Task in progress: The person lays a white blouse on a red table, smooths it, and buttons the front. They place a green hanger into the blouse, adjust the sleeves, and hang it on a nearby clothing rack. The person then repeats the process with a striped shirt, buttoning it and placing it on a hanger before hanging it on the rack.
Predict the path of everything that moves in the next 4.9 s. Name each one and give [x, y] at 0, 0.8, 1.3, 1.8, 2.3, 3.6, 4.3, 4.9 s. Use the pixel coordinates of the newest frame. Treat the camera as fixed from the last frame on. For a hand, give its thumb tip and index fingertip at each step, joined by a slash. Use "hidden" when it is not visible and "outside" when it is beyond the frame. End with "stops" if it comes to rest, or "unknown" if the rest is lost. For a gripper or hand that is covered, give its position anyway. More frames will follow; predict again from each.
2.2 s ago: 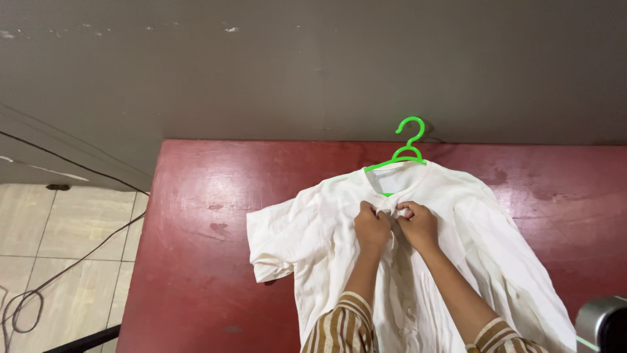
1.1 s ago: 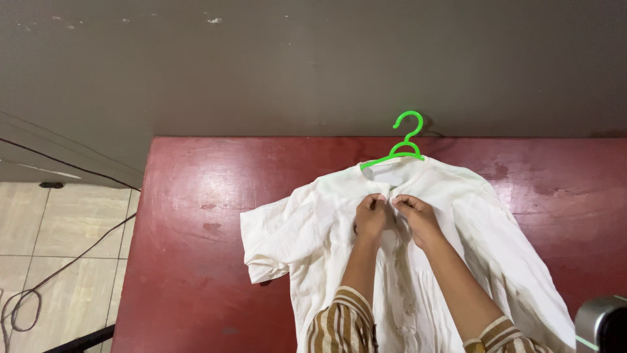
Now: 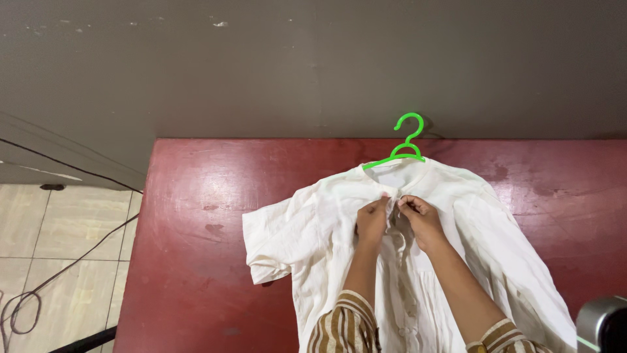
left hand: [382, 196]/[388, 206] [392, 205]/[388, 200] [396, 205]/[392, 198] [391, 205]/[388, 199] [392, 204]/[391, 200] [390, 208]/[387, 202] [379, 216]/[385, 200] [367, 221]/[361, 199]
right hand: [400, 205]/[399, 205] [398, 202]/[394, 202] [399, 201]/[394, 200] [395, 206]/[391, 204] [398, 205]/[395, 206] [395, 209]/[391, 207] [395, 216]/[397, 205] [435, 230]/[449, 207]

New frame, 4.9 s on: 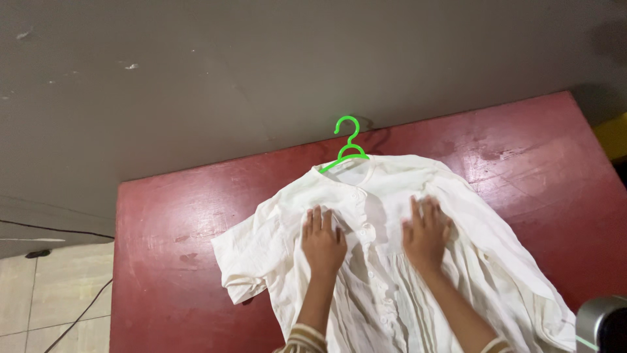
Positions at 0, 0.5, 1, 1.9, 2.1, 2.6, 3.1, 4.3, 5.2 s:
white blouse: [382, 267] [402, 271] [438, 269] [435, 271] [432, 273] [441, 273] [455, 274] [445, 271] [446, 268]
green plastic hanger: [350, 146] [344, 157] [369, 168] [346, 216] stops
left hand: [338, 227]/[328, 207] [312, 264]/[303, 238] [293, 272]/[259, 246] [237, 291]/[242, 275] [261, 301]/[256, 292] [284, 315]/[264, 264] [280, 291]/[263, 273] [295, 317]/[267, 269] [329, 270]/[315, 246]
right hand: [404, 222]/[413, 197] [409, 246]/[410, 221] [451, 235]/[456, 224] [399, 240]/[399, 225] [369, 243]/[371, 229] [374, 246]/[384, 214] [355, 276]/[348, 239] [364, 270]/[366, 268] [332, 277]/[322, 249]

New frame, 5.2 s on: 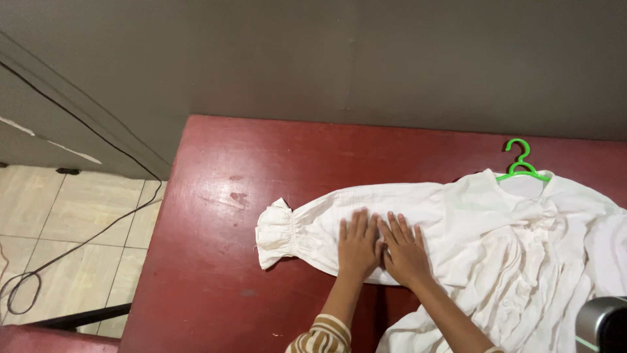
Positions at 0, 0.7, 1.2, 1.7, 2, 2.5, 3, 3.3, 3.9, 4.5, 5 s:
left hand: [384, 240]/[377, 214] [390, 243]/[381, 217] [368, 236]/[362, 212] [350, 231]/[334, 207] [386, 232]/[376, 204] [380, 221]/[374, 194] [353, 223]/[343, 200] [359, 240]/[345, 215] [371, 268]/[361, 236] [322, 262]/[327, 251] [325, 259]/[329, 249]
right hand: [383, 247]/[380, 219] [391, 245]/[389, 220] [395, 234]/[399, 210] [424, 219]/[434, 197] [389, 227]/[386, 204] [384, 222]/[384, 197] [416, 214]/[429, 192] [387, 239]/[392, 215] [390, 253]/[391, 228] [388, 273]/[394, 261] [389, 267]/[391, 265]

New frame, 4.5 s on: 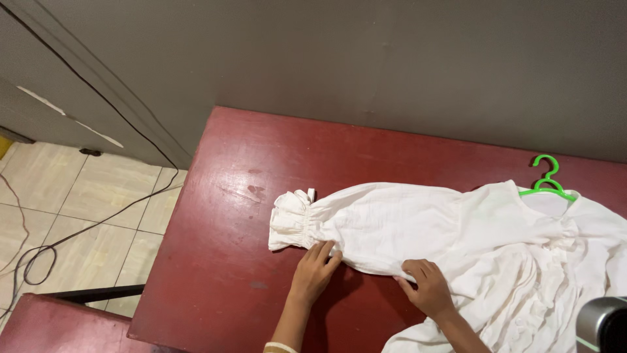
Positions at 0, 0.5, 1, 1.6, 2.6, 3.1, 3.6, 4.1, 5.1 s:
white blouse: [521, 275] [520, 273] [520, 273] [517, 274] [519, 268] [490, 269] [484, 267] [490, 273] [474, 263]
green plastic hanger: [548, 180] [548, 180] [548, 180] [548, 180] [548, 180] [548, 180] [523, 154] [503, 170] [488, 157]
left hand: [331, 263]/[337, 252] [334, 260]/[339, 250] [363, 262]/[363, 254] [357, 260]/[335, 212] [392, 244]/[379, 213] [433, 243]/[430, 216] [419, 208]/[409, 195] [419, 207]/[414, 196] [444, 256]/[442, 210]
right hand: [396, 280]/[403, 268] [398, 274]/[400, 271] [403, 254]/[402, 246] [432, 230]/[443, 208] [473, 227]/[486, 203] [430, 234]/[433, 207] [507, 214]/[514, 200] [527, 218]/[535, 204] [507, 234]/[506, 216]

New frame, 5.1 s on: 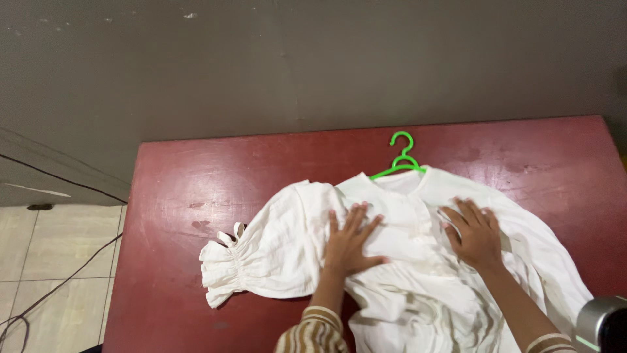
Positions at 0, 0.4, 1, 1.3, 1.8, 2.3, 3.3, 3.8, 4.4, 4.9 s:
white blouse: [419, 263] [401, 257] [404, 262] [402, 265] [398, 268] [343, 271] [315, 263] [312, 265] [320, 267] [320, 258]
green plastic hanger: [404, 157] [391, 151] [391, 151] [391, 151] [391, 151] [340, 154] [317, 152] stops
left hand: [389, 261]/[380, 214] [348, 259]/[341, 211] [367, 237]/[356, 204] [374, 261]/[364, 230] [372, 257]/[360, 228] [308, 262]/[294, 232] [413, 261]/[397, 207] [435, 291]/[439, 277] [424, 240]/[419, 220] [437, 242]/[421, 193]
right hand: [447, 227]/[443, 208] [446, 216]/[449, 192] [424, 227]/[430, 203] [416, 249]/[416, 225] [423, 258]/[425, 233] [419, 255]/[417, 238] [556, 260]/[570, 239] [575, 222]/[583, 212] [563, 216]/[569, 207] [505, 213]/[513, 188]

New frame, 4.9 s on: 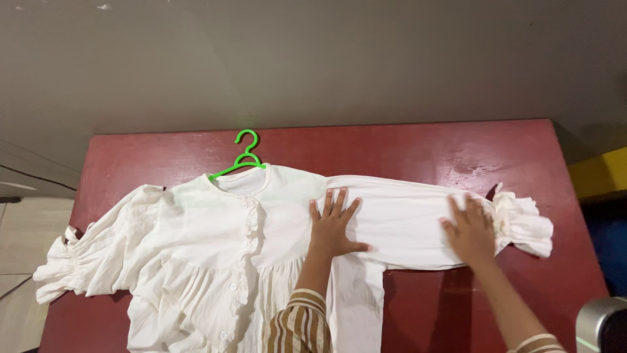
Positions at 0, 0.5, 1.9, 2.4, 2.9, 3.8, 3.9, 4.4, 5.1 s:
left hand: [369, 249]/[356, 200] [378, 283]/[382, 270] [384, 236]/[372, 205] [381, 237]/[369, 206] [378, 236]/[369, 207] [380, 241]/[370, 208] [386, 249]/[371, 206] [394, 257]/[371, 202] [385, 236]/[373, 206]
right hand: [441, 222]/[450, 197] [417, 234]/[415, 216] [456, 219]/[462, 201] [464, 232]/[467, 225] [466, 225]/[468, 206] [488, 208]/[494, 201] [467, 214]/[482, 199] [417, 223]/[421, 201] [433, 228]/[438, 205]

